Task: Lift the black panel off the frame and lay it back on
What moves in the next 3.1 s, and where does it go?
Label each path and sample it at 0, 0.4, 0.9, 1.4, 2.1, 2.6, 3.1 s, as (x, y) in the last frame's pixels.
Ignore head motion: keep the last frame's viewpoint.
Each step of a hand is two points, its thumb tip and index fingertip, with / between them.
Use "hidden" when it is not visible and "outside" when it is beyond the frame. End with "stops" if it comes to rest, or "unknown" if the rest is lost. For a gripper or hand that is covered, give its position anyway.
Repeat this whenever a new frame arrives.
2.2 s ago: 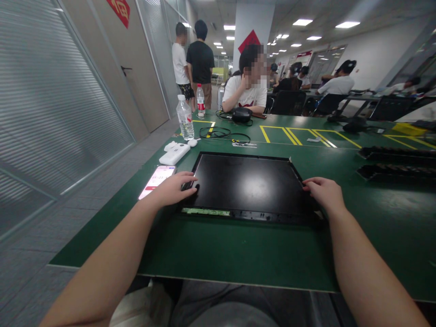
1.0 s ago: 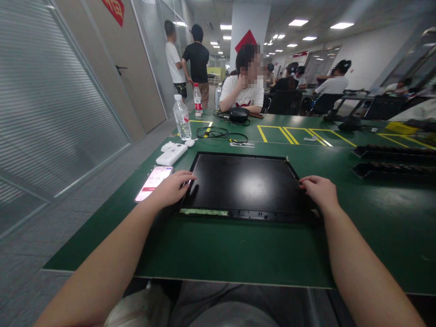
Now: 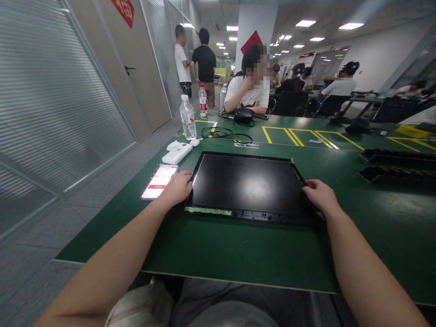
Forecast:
left hand: (192, 182)/(196, 182) (191, 176)/(196, 172) (194, 174)/(192, 167) (197, 177)/(191, 164) (198, 180)/(201, 170) (198, 176)/(202, 170) (205, 177)/(199, 168)

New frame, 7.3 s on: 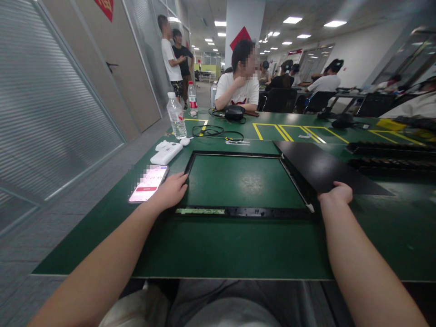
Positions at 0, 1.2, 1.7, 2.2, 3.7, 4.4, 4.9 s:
black flat panel: (325, 168) (310, 157) (262, 156) (239, 164) (236, 170) stops
left hand: (186, 185)/(190, 176) (188, 182)/(188, 171) (168, 158)/(181, 160) (162, 163)/(171, 150) (183, 173)/(187, 165) (186, 175)/(189, 168) (187, 177)/(190, 171)
right hand: (329, 182)/(338, 182) (335, 169)/(339, 166) (323, 166)/(320, 155) (298, 172)/(295, 168) (298, 178)/(296, 174) stops

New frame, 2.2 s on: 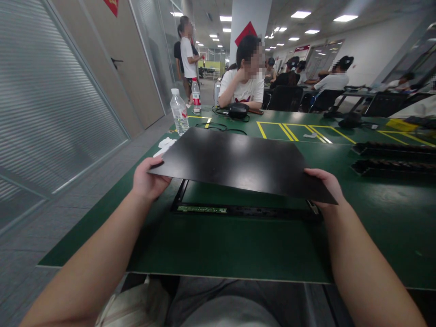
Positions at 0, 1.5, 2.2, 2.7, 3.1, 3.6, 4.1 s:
black flat panel: (242, 163) (239, 169) (239, 170) (240, 171) (240, 172) stops
left hand: (164, 160)/(174, 147) (185, 170)/(189, 162) (188, 172)/(191, 165) (189, 174)/(192, 169) (190, 174)/(195, 163) (193, 170)/(194, 163) (194, 172)/(194, 163)
right hand: (303, 172)/(299, 168) (302, 178)/(300, 174) (305, 179)/(301, 177) (305, 179)/(300, 177) stops

